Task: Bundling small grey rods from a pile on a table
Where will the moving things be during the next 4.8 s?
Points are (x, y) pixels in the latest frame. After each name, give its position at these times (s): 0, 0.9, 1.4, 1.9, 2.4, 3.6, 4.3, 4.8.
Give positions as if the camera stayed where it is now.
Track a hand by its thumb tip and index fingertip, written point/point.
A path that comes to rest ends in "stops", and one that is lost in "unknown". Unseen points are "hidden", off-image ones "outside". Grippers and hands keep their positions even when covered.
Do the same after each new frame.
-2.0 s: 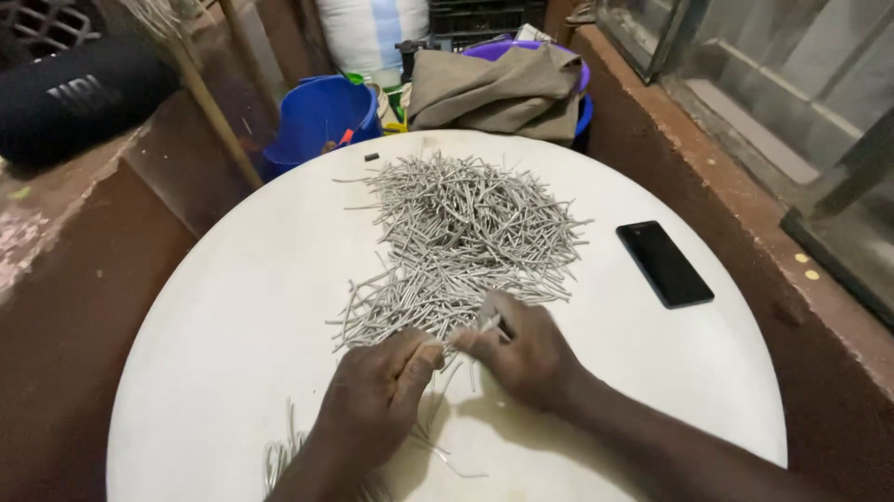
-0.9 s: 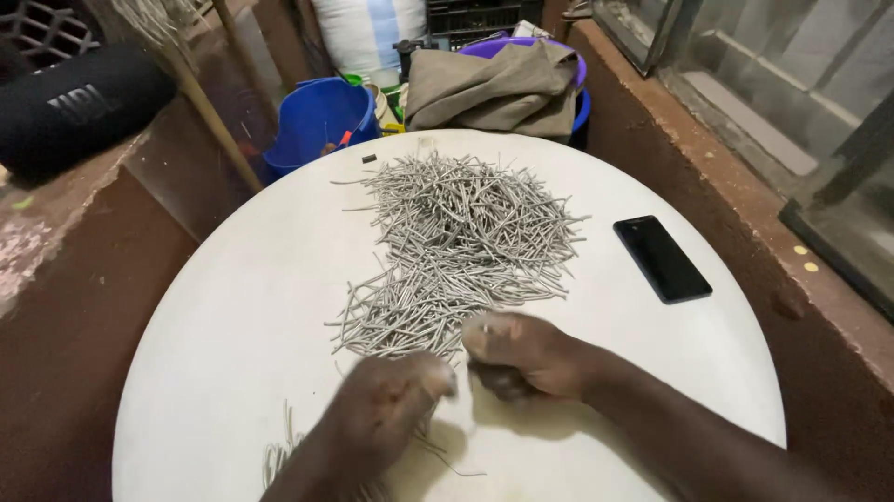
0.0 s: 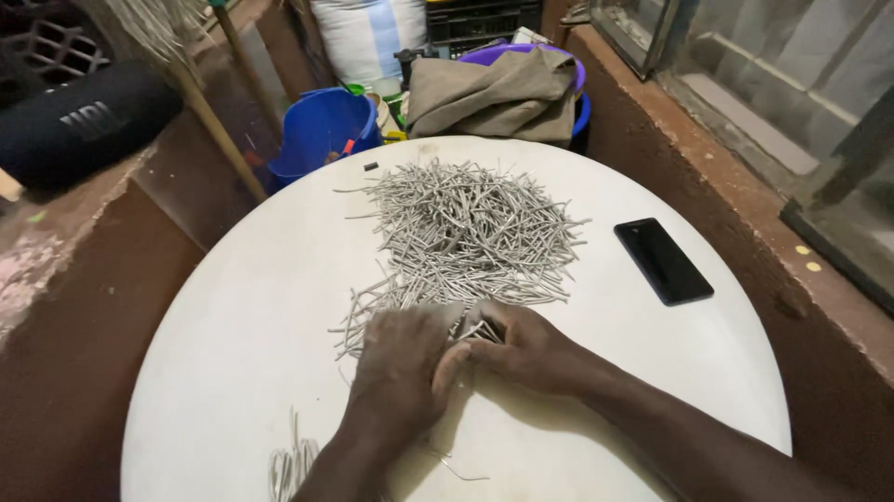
bunch of grey rods: (476, 328) (482, 336) (449, 332) (474, 314) (475, 321) (437, 338) (424, 353) (422, 345)
left hand: (463, 352)/(456, 313) (449, 364)/(445, 350) (436, 340)/(424, 344) (459, 354)/(454, 355) (457, 362)/(451, 363) (401, 334)/(408, 339) (392, 347)/(411, 333) (383, 325)/(430, 334)
right hand: (455, 348)/(456, 343) (445, 338)/(458, 328) (456, 324)/(464, 330) (475, 313)/(451, 307) (473, 326)/(471, 343) (457, 358)/(452, 374) (448, 360)/(465, 414) (440, 353)/(476, 369)

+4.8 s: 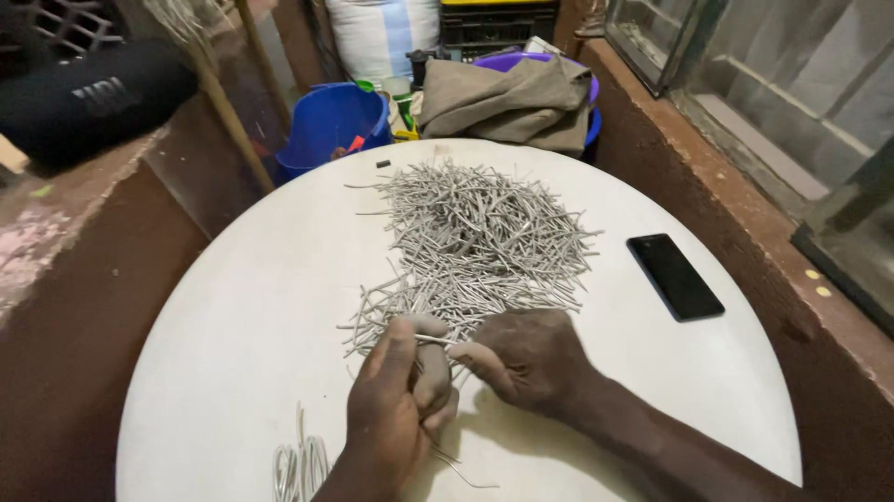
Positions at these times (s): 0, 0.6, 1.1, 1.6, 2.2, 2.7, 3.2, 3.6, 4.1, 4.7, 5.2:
bunch of grey rods: (439, 342) (457, 341) (479, 337) (477, 341) (472, 357) (481, 357) (477, 357) (470, 363) (473, 332) (456, 352) (486, 341)
left hand: (401, 319)/(446, 331) (429, 328)/(440, 354) (449, 346)/(454, 373) (453, 347)/(441, 380) (450, 354)/(440, 383) (459, 361)/(443, 380) (452, 373)/(431, 394) (440, 374)/(418, 390) (424, 325)/(420, 283) (435, 324)/(454, 338) (419, 318)/(451, 331)
right hand: (459, 350)/(491, 369) (476, 331)/(485, 381) (496, 310)/(535, 348) (490, 307)/(533, 343) (486, 323)/(519, 367) (489, 312)/(528, 347) (483, 317)/(530, 356) (480, 323)/(528, 356) (482, 332)/(462, 334) (456, 358)/(460, 382) (538, 272)/(517, 291)

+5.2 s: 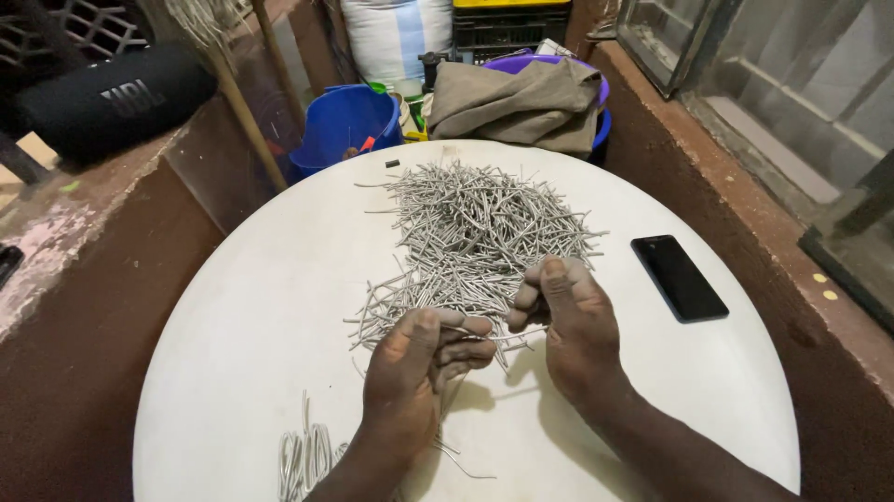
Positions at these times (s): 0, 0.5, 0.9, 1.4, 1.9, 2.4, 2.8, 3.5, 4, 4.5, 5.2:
bunch of grey rods: (489, 336) (447, 329) (478, 323) (441, 352) (470, 342) (443, 339) (486, 335) (479, 330) (441, 342) (415, 352) (430, 333)
left hand: (424, 312)/(454, 326) (385, 301)/(407, 303) (450, 341)/(460, 326) (411, 319)/(433, 314) (448, 346)/(465, 368) (407, 324)/(430, 331) (454, 359)/(449, 370) (444, 350)/(444, 346) (413, 335)/(429, 329) (394, 325)/(417, 321) (404, 319)/(414, 305)
right hand: (541, 270)/(520, 288) (501, 326)/(486, 350) (510, 299)/(509, 336) (476, 334)/(458, 375) (493, 326)/(500, 366) (477, 339)/(457, 376) (512, 318)/(519, 358) (503, 324)/(517, 362) (467, 372)/(468, 412) (433, 393)/(437, 422) (459, 342)/(450, 382)

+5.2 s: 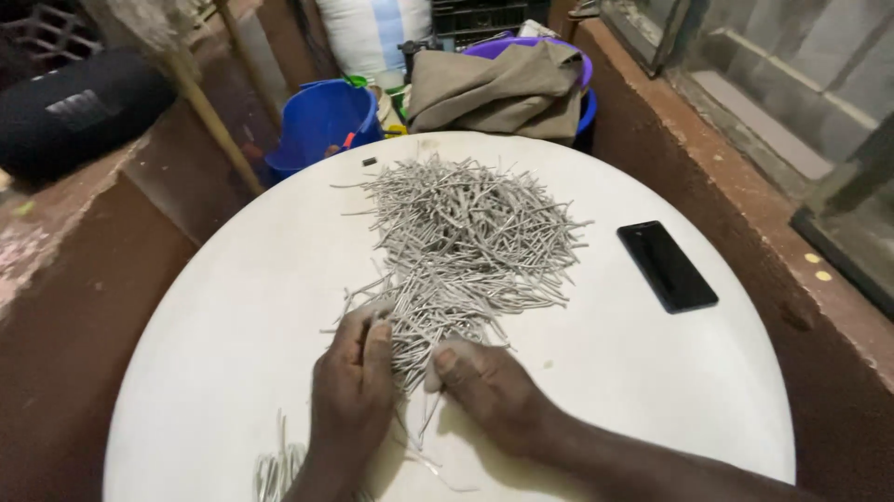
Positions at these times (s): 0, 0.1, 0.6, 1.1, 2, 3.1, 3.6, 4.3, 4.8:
bunch of grey rods: (412, 339) (448, 341) (438, 326) (431, 333) (457, 350) (436, 358) (457, 357) (428, 344) (456, 369)
left hand: (385, 326)/(396, 310) (393, 330)/(388, 288) (408, 337)/(413, 325) (407, 332)/(423, 339) (430, 368)/(436, 357) (419, 345)/(431, 349) (431, 363)/(438, 364) (411, 323)/(427, 334) (438, 383)/(447, 396)
right hand: (441, 348)/(434, 390) (460, 322)/(453, 374) (471, 320)/(463, 359) (454, 339)/(453, 386) (469, 338)/(518, 381) (449, 389)/(458, 397) (474, 356)/(519, 403) (436, 373)/(445, 405) (469, 357)/(518, 403)

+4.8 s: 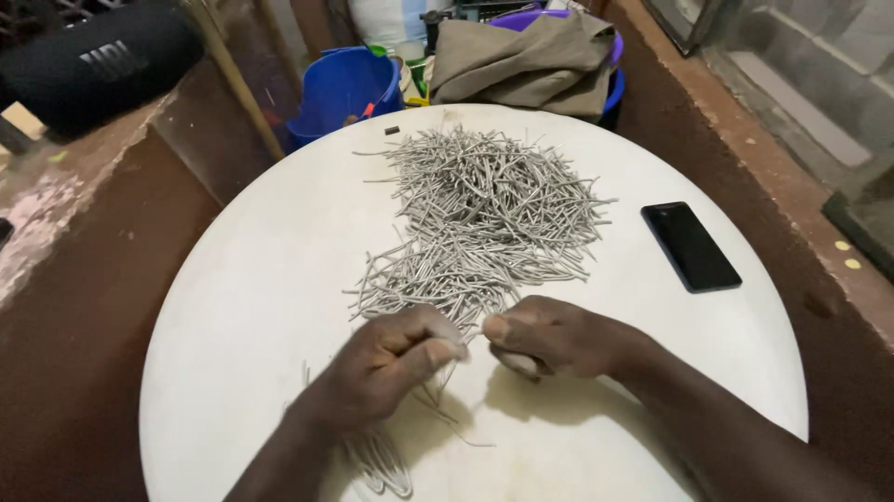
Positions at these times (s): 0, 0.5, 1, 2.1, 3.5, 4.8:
folded bundle of grey rods: (377, 460) (377, 460) (377, 460) (458, 299) (460, 323) (526, 317)
left hand: (454, 346)/(462, 360) (374, 258)/(390, 248) (258, 243)/(305, 245) (454, 320)/(444, 325) (440, 342)/(442, 325) (419, 316)/(397, 354)
right hand: (485, 325)/(530, 372) (455, 303)/(459, 283) (398, 477)/(406, 457) (480, 306)/(486, 289) (477, 334)/(467, 321) (513, 344)/(514, 340)

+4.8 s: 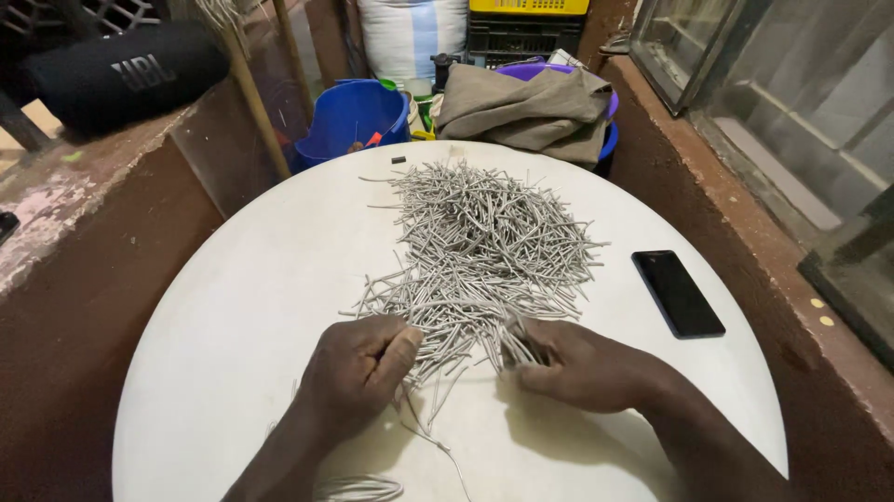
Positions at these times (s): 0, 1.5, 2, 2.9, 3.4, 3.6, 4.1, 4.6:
folded bundle of grey rods: (518, 344) (470, 379) (512, 312) (474, 352) (499, 326) (414, 417) (496, 330) (482, 337)
left hand: (415, 336)/(390, 372) (383, 305)/(404, 306) (406, 320)/(428, 317) (389, 312)/(409, 303) (401, 318)/(418, 307) (369, 305)/(396, 294) (413, 331)/(408, 302) (443, 355)/(456, 331)
right hand: (504, 370)/(505, 367) (460, 340)/(473, 411) (508, 315)/(505, 328) (469, 346)/(483, 387) (493, 343)/(490, 340) (421, 359)/(443, 427) (494, 308)/(521, 333) (480, 350)/(477, 328)

